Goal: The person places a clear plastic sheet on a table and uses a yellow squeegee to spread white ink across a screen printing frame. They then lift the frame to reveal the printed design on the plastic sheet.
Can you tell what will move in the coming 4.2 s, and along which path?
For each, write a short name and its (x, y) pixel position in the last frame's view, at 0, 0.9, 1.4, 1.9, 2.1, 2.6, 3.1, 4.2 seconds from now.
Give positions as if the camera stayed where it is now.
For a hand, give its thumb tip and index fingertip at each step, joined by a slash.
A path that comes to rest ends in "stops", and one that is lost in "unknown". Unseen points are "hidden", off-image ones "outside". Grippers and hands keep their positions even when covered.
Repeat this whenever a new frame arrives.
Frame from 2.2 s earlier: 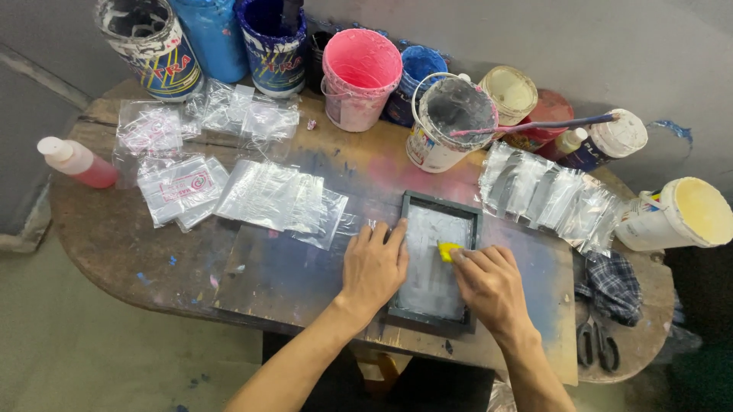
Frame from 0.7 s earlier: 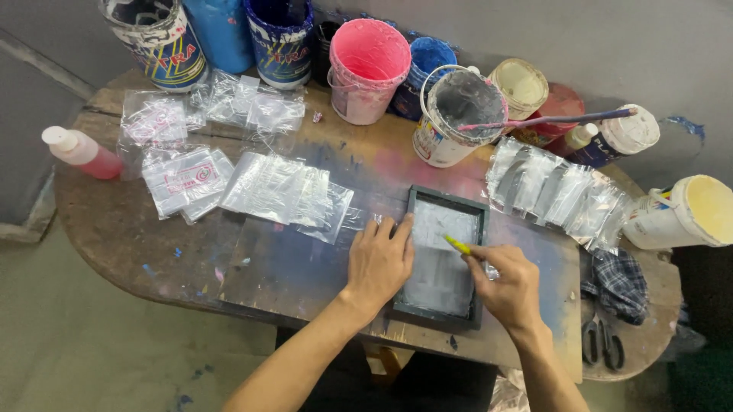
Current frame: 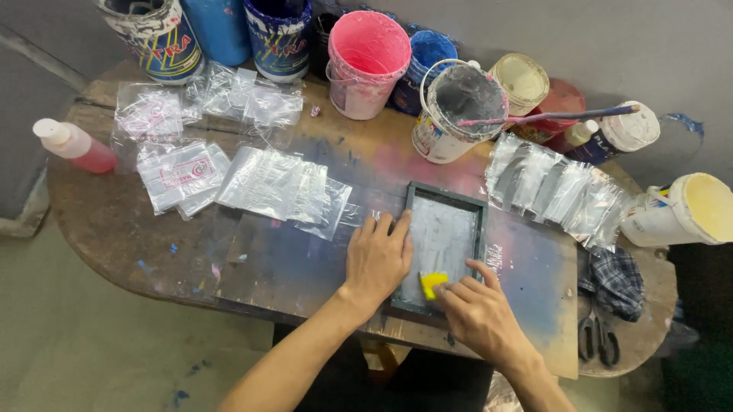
yellow squeegee: (434, 285) (459, 226) (439, 229) (436, 268) (445, 232) (437, 290) (434, 276) (424, 280)
right hand: (442, 296)/(437, 295) (472, 231)/(470, 228) (447, 233)/(444, 233) (448, 272)/(446, 267) (462, 237)/(453, 230) (455, 297)/(435, 297) (444, 282)/(433, 284) (434, 291)/(427, 291)

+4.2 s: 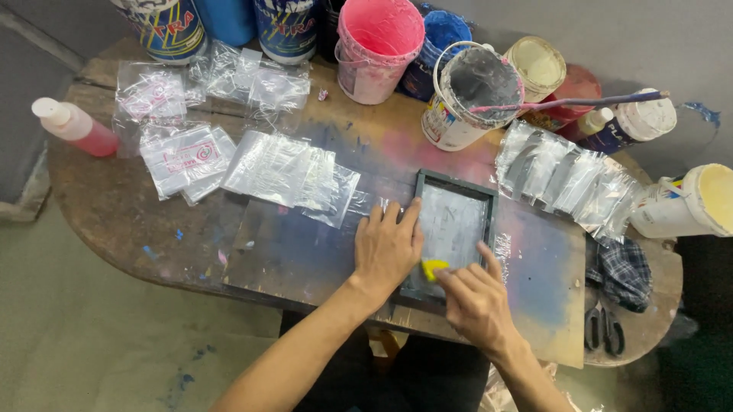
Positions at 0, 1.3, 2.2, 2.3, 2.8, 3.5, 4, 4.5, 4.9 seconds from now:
yellow squeegee: (434, 269) (446, 206) (432, 247) (431, 258) (469, 226) (456, 277) (474, 209) (468, 211) (457, 272)
right hand: (444, 280)/(437, 280) (458, 207)/(455, 207) (443, 249)/(436, 249) (440, 263)/(433, 263) (485, 227)/(481, 227) (478, 285)/(459, 278) (484, 210)/(482, 207) (482, 214)/(480, 212) (471, 278)/(467, 275)

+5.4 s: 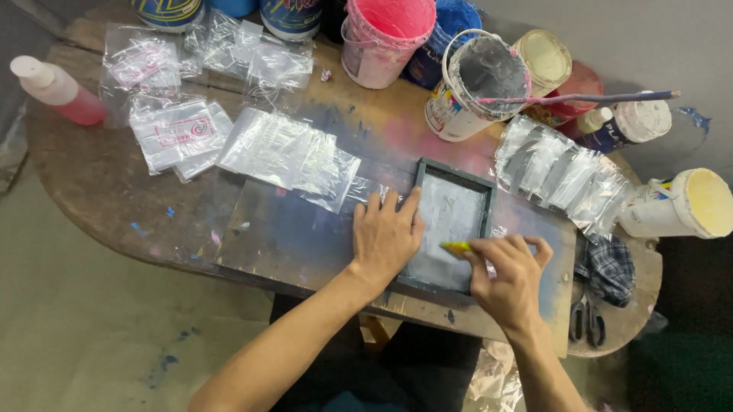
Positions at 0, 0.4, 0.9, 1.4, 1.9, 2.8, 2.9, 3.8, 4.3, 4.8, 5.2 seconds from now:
yellow squeegee: (456, 247) (444, 227) (442, 272) (487, 242) stops
dark screen printing frame: (447, 230) (446, 230) (446, 233) (446, 235) (449, 235) (455, 233) (457, 233) (463, 231) stops
left hand: (416, 216)/(416, 188) (417, 215)/(418, 189) (416, 216)/(418, 189) (418, 217)/(420, 194) (418, 217)/(421, 193) (424, 213)/(424, 178) (423, 213)/(424, 175) (425, 212)/(430, 165) (425, 212)/(435, 170) stops
right hand: (468, 250)/(466, 246) (459, 231)/(453, 228) (452, 278)/(453, 274) (492, 243)/(502, 234) (504, 239)/(507, 228) (500, 261)/(514, 230) stops

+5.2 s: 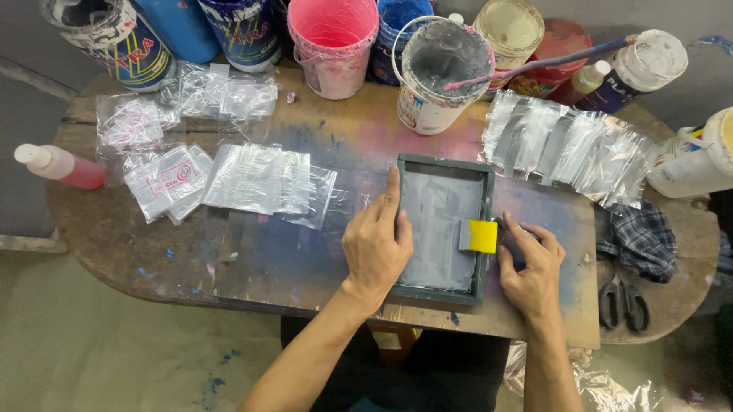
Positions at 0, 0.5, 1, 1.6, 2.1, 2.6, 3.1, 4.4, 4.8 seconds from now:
yellow squeegee: (480, 236) (480, 236) (480, 236) (480, 236) (480, 236) (480, 236) (480, 236) (480, 236) (433, 222)
dark screen printing frame: (442, 229) (439, 228) (396, 213) (388, 223) (393, 221) (391, 222) stops
left hand: (400, 214)/(397, 173) (397, 212)/(391, 171) (352, 195)/(347, 161) (347, 200)/(347, 177) (356, 198)/(355, 176) stops
right hand: (502, 249)/(508, 215) (503, 250)/(508, 216) (503, 250)/(509, 215) (505, 250)/(512, 215) (504, 250)/(511, 215) (505, 251)/(510, 216) (505, 250)/(510, 217) (523, 246)/(531, 221) (438, 221)/(453, 223)

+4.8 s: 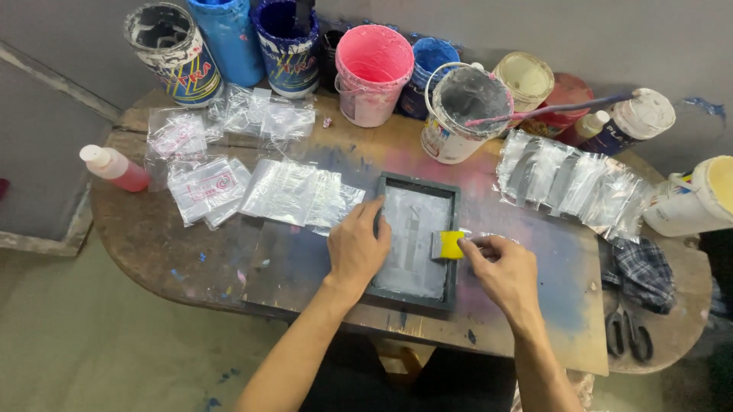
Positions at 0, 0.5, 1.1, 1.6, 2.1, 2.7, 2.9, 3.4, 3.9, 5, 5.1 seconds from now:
yellow squeegee: (449, 245) (422, 215) (413, 208) (407, 232) (403, 274) (399, 203) (398, 222) (397, 277) (397, 269) (399, 221) (396, 238)
right hand: (458, 243)/(470, 246) (433, 211)/(433, 211) (425, 216)/(421, 212) (418, 242)/(413, 241) (421, 281)/(413, 282) (412, 206)/(411, 203) (407, 230)/(406, 227) (410, 282)/(409, 285) (409, 279)/(412, 281) (412, 229)/(412, 228) (408, 245)/(409, 247)

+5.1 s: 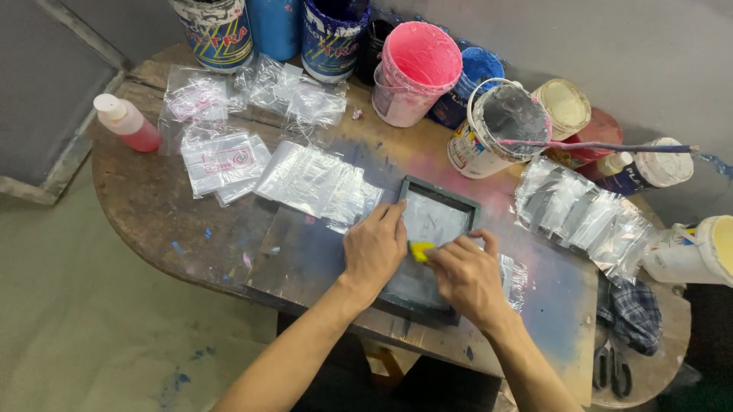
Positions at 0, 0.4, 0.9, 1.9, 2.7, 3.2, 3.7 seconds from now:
yellow squeegee: (420, 251) (422, 291) (436, 233) (428, 262) (418, 285) (438, 223) (428, 239)
right hand: (427, 258)/(428, 259) (435, 291)/(431, 295) (440, 238)/(442, 245) (434, 270)/(435, 276) (427, 289)/(431, 301) (445, 230)/(449, 228) (440, 245)/(440, 254)

